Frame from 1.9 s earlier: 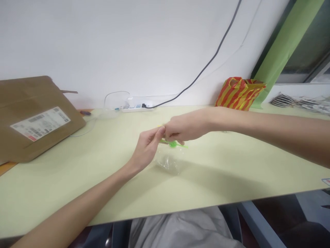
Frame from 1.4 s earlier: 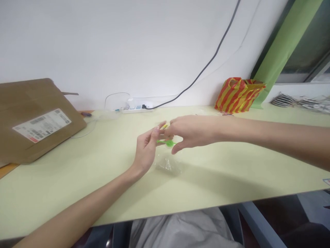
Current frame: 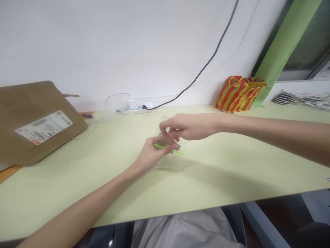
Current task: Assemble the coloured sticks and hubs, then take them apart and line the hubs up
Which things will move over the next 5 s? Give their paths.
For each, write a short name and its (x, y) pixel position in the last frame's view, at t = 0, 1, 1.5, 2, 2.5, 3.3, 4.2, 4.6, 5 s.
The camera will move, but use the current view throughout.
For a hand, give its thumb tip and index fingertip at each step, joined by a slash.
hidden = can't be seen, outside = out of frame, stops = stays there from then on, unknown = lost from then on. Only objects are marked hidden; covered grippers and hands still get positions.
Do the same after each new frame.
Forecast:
clear plastic bag: (166, 150) (171, 141) (170, 134) (169, 131) (173, 132) (167, 131) (168, 142) (163, 139) (161, 140)
green stick with hub: (169, 149) (172, 152) (171, 146) (175, 144) (176, 144) hidden (168, 149) (162, 142) hidden
red stick with hub: hidden (170, 138) (170, 138) (170, 138) (170, 138) (170, 138) (178, 138) (181, 138) (184, 129)
left hand: (179, 146)/(178, 145) (177, 146)/(183, 144) (171, 138)/(181, 137) (174, 141)/(173, 141) (170, 145)/(174, 136) (161, 133)/(160, 130) (173, 153)/(173, 132) (170, 145)/(168, 130) (171, 143)/(169, 133)
right hand: (178, 138)/(172, 142) (166, 122)/(173, 129) (172, 111)/(166, 104) (182, 140)/(187, 147) (181, 143)/(182, 146) (180, 135)/(175, 131) (174, 143)/(169, 141) (180, 139)/(177, 141) (187, 127)/(187, 128)

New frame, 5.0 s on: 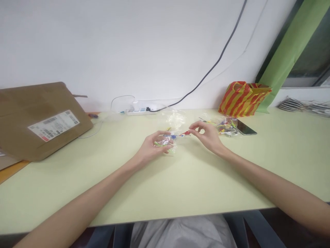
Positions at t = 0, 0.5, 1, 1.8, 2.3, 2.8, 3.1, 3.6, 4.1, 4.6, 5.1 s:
red stick with hub: (187, 132) (192, 138) (196, 142) (172, 113) (172, 119) (167, 129) (169, 133) (169, 131) stops
left hand: (174, 145)/(172, 135) (172, 144)/(170, 135) (173, 145)/(170, 135) (173, 151)/(172, 139) (171, 150)/(171, 131) (173, 144)/(172, 131) (172, 137)/(172, 130) (169, 136)/(169, 132) (165, 133)/(167, 131) (168, 134)/(168, 131) (168, 134)/(168, 131)
right hand: (190, 130)/(190, 131) (195, 137)/(194, 142) (199, 144)/(196, 146) (173, 118)/(173, 114) (172, 120)/(167, 120) (168, 129)/(168, 131) (168, 131)/(167, 135) (175, 128)/(174, 132) (171, 125)/(174, 131) (176, 127)/(171, 132) (174, 129)/(174, 134)

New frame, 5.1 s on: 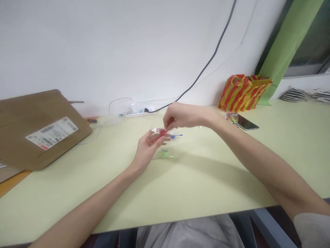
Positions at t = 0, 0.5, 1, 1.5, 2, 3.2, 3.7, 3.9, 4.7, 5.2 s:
red stick with hub: (162, 132) (160, 133) (164, 135) (165, 148) (168, 146) (170, 148) (171, 150) stops
blue stick with hub: (173, 136) (173, 136) (173, 136) (173, 136) (173, 136) (178, 125) (157, 117) (161, 122) (163, 129) (155, 120)
left hand: (166, 135)/(166, 132) (164, 134)/(163, 135) (165, 136)/(165, 132) (168, 140)/(166, 135) (169, 140)/(171, 138) (173, 150)/(172, 135) (174, 150)/(173, 135) (174, 150)/(173, 134) (173, 149)/(169, 133) (174, 150)/(171, 129)
right hand: (172, 130)/(172, 134) (168, 126)/(171, 128) (169, 129)/(169, 132) (171, 129)/(169, 130) (170, 125)/(169, 126) (180, 125)/(181, 125) (158, 121)/(155, 119) (163, 125)/(162, 127) (170, 129)/(175, 133) (161, 120)/(164, 126)

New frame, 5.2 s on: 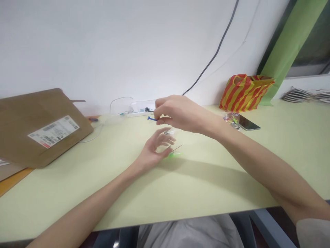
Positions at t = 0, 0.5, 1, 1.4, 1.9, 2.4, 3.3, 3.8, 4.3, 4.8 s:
clear plastic bag: (167, 143) (167, 143) (167, 145) (166, 143) (166, 143) (166, 143) (164, 145) (164, 142) (161, 140) (163, 141)
red stick with hub: (173, 150) (173, 151) (173, 152) (173, 151) (172, 151) (171, 150) (167, 148) (168, 145) hidden hidden
blue stick with hub: (156, 120) (156, 110) (168, 122) (162, 127) (161, 129) (170, 139) (168, 142) (167, 146) (163, 142) (168, 145)
white stick with hub: hidden hidden hidden hidden hidden hidden hidden hidden (172, 126) (171, 106)
left hand: (175, 149)/(171, 129) (175, 150)/(172, 129) (174, 150)/(170, 127) (175, 151)/(168, 128) (174, 148)/(167, 129) (173, 146)/(168, 125) (168, 138)/(166, 127) (173, 146)/(167, 128) (169, 144)/(168, 139) (172, 147)/(170, 137)
right hand: (161, 120)/(165, 126) (155, 111)/(159, 116) (169, 122)/(171, 127) (167, 127)/(169, 131) (169, 131)/(168, 134) (166, 135)/(174, 139) (158, 139)/(162, 144) (162, 135)/(171, 138) (174, 127)/(172, 128) (173, 109)/(172, 110)

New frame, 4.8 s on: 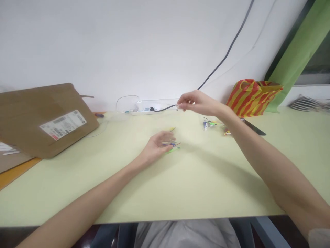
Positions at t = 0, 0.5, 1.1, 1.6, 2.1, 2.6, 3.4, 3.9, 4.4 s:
white stick with hub: (178, 106) (172, 118) (168, 125) (168, 129) (166, 139) (165, 139) (168, 143) (168, 146) hidden
yellow stick with hub: (173, 130) (173, 130) (173, 130) (173, 130) (173, 130) (180, 122) (171, 114) (170, 139) (166, 137)
left hand: (176, 146)/(175, 136) (176, 148)/(176, 134) (177, 146)/(172, 129) (177, 144)/(172, 128) (174, 142)/(171, 131) (173, 143)/(170, 130) (176, 150)/(174, 131) (177, 150)/(176, 130) (175, 143)/(171, 130)
right hand: (180, 109)/(179, 111) (176, 116)/(175, 124) (174, 120)/(172, 128) (178, 124)/(172, 131) (178, 116)/(172, 117) (186, 118)/(186, 119) (166, 104)/(167, 107) (168, 121)/(169, 125) (171, 109)/(168, 113)

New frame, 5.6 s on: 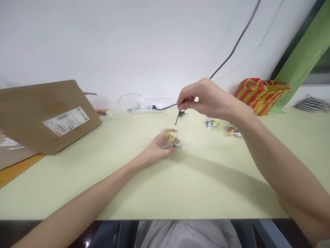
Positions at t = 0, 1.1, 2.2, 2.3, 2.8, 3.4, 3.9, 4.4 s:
clear plastic bag: (171, 140) (173, 137) (167, 149) (163, 149) (175, 161) (188, 152) (231, 116) hidden
green stick with hub: hidden hidden (170, 160) (164, 163) (174, 176) (188, 163) (227, 123) hidden
red stick with hub: hidden hidden (168, 156) (164, 158) (176, 168) (188, 158) hidden hidden
blue stick with hub: (174, 145) (176, 145) (171, 153) (166, 155) (178, 167) (191, 156) hidden hidden
white stick with hub: hidden hidden (164, 150) (160, 151) (173, 161) (186, 152) hidden hidden
yellow stick with hub: (171, 138) (172, 134) (160, 140) (157, 144) (174, 155) (191, 146) hidden hidden
black stick with hub: (180, 114) (172, 134) (166, 138) (165, 141) (180, 150) (189, 143) hidden hidden
left hand: (178, 149)/(178, 133) (178, 147)/(178, 133) (161, 126)/(161, 123) (159, 129)/(159, 126) (179, 138)/(175, 142) (177, 143)/(182, 136) (173, 144)/(178, 132) (173, 145)/(178, 131)
right hand: (181, 107)/(182, 114) (179, 117)/(181, 117) (166, 130)/(163, 130) (168, 129)/(165, 130) (182, 142)/(182, 143) (191, 131)/(190, 136) (243, 108)/(249, 110) unknown

